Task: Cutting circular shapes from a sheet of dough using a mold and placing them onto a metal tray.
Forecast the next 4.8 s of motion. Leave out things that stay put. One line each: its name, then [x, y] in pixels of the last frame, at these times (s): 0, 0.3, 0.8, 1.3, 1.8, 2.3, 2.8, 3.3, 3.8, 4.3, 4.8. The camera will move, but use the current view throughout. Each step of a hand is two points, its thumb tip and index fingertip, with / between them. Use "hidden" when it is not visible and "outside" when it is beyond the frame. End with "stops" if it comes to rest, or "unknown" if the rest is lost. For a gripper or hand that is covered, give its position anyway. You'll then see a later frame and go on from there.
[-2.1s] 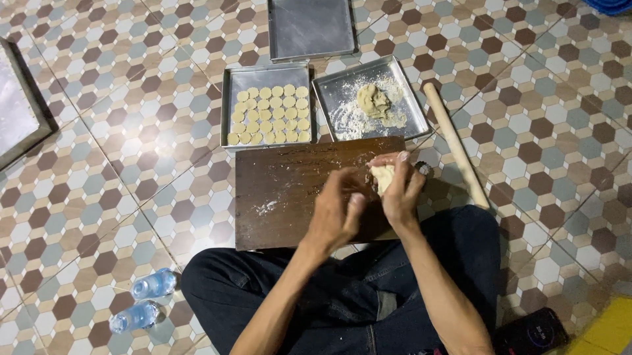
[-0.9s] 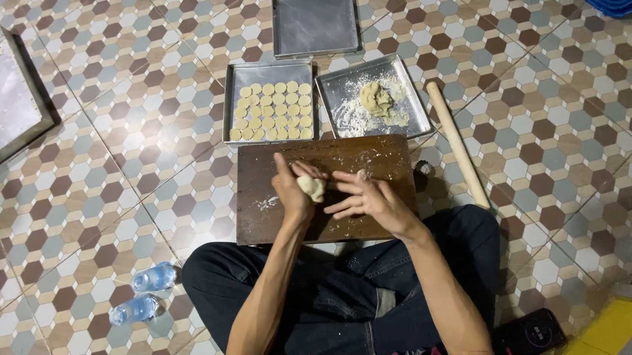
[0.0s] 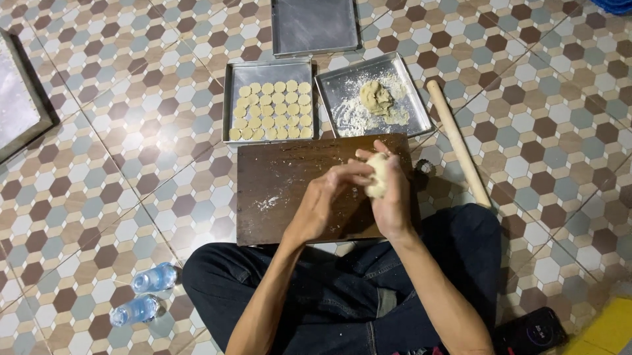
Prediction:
small ball of pale dough: [376, 175] [387, 185] [337, 183] [298, 185] [336, 201] [386, 196] [333, 187] [291, 182] [353, 171] [367, 182] [381, 197]
left hand: [336, 168]/[368, 172] [318, 162]/[348, 179] [352, 185]/[338, 149] [318, 162]/[311, 181] [298, 163]/[338, 167] [322, 186]/[345, 146] [356, 195]/[348, 165] [269, 146]/[288, 173] [349, 196]/[355, 162] [298, 168]/[328, 167] [328, 165]/[341, 163]
right hand: [388, 161]/[373, 143] [404, 156]/[379, 181] [389, 156]/[332, 171] [345, 178]/[319, 174] [345, 214]/[327, 169] [413, 163]/[391, 195] [388, 164]/[341, 158] [359, 178]/[327, 168] [390, 155]/[359, 158] [376, 163]/[371, 155] [409, 158]/[386, 189]

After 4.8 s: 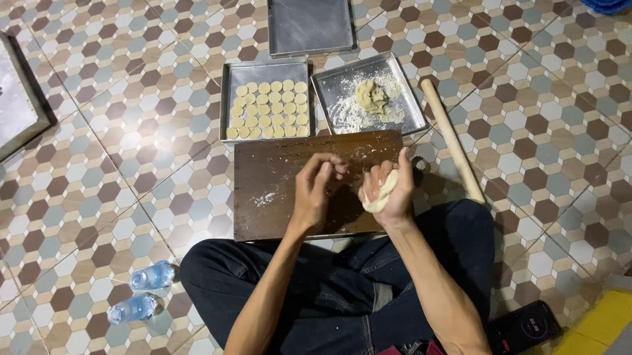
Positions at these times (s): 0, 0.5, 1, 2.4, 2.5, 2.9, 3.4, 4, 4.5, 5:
small ball of pale dough: [381, 192] [322, 169] [308, 187] [330, 182] [328, 176] [301, 188] [372, 175] [355, 186] [322, 182] [339, 179]
left hand: [328, 161]/[342, 159] [294, 144]/[321, 154] [303, 158]/[310, 173] [305, 156]/[343, 158] [300, 153]/[334, 158] [271, 152]/[295, 184] [365, 204]/[370, 200] [317, 158]/[345, 166] [302, 155]/[328, 170] [342, 202]/[347, 169]
right hand: [409, 154]/[386, 184] [337, 214]/[315, 174] [366, 166]/[347, 155] [315, 204]/[321, 174] [313, 208]/[316, 176] [344, 183]/[333, 164] [392, 155]/[360, 152] [366, 178]/[345, 177] [345, 199]/[329, 178] [370, 158]/[336, 157]

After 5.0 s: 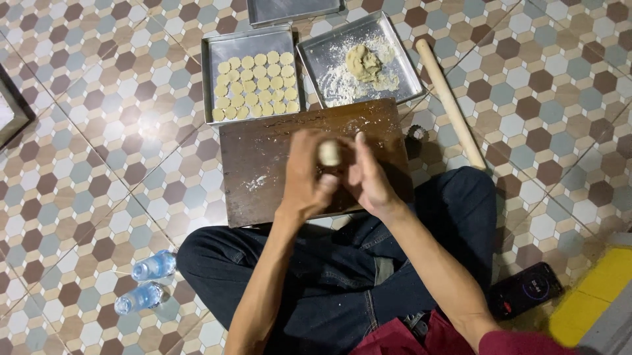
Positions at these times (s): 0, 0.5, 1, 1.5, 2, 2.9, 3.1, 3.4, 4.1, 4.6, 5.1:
small ball of pale dough: [329, 154] [360, 166] [370, 174] [322, 159] [284, 162] [378, 182] [366, 187] [348, 180] [308, 163] [376, 163] [365, 167]
left hand: [333, 178]/[338, 142] [299, 175]/[332, 149] [319, 133]/[352, 144] [313, 131]/[330, 147] [288, 136]/[292, 159] [315, 150]/[326, 133] [321, 139]/[353, 142] [306, 131]/[340, 132] [297, 157]/[314, 148] [358, 181]/[362, 149] [328, 138]/[359, 143]
right hand: [362, 128]/[326, 130] [371, 134]/[348, 141] [371, 149]/[366, 169] [337, 187]/[322, 137] [349, 151]/[320, 144] [382, 137]/[379, 167] [380, 154]/[365, 173] [314, 207]/[309, 152] [351, 150]/[328, 146] [399, 124]/[372, 144] [372, 159]/[354, 154]

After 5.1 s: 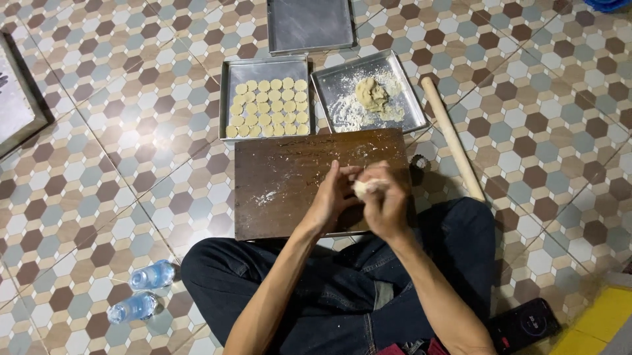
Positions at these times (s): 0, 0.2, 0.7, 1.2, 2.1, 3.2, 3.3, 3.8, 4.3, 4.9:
small ball of pale dough: [368, 187] [325, 183] [302, 192] [369, 183] [333, 188] [343, 194] [331, 191] [363, 208] [337, 169] [303, 183]
left hand: [335, 159]/[362, 167] [308, 149]/[342, 151] [273, 147]/[303, 177] [354, 207]/[371, 184] [317, 153]/[349, 157] [353, 198]/[346, 174] [347, 191]/[335, 168] [297, 171]/[308, 160] [331, 167]/[341, 155] [284, 157]/[311, 184]
right hand: [375, 180]/[358, 176] [331, 211]/[318, 171] [356, 187]/[334, 168] [391, 153]/[352, 156] [331, 208]/[322, 164] [363, 173]/[339, 174] [351, 180]/[330, 180] [368, 174]/[358, 198] [360, 183]/[336, 155] [316, 211]/[313, 180]

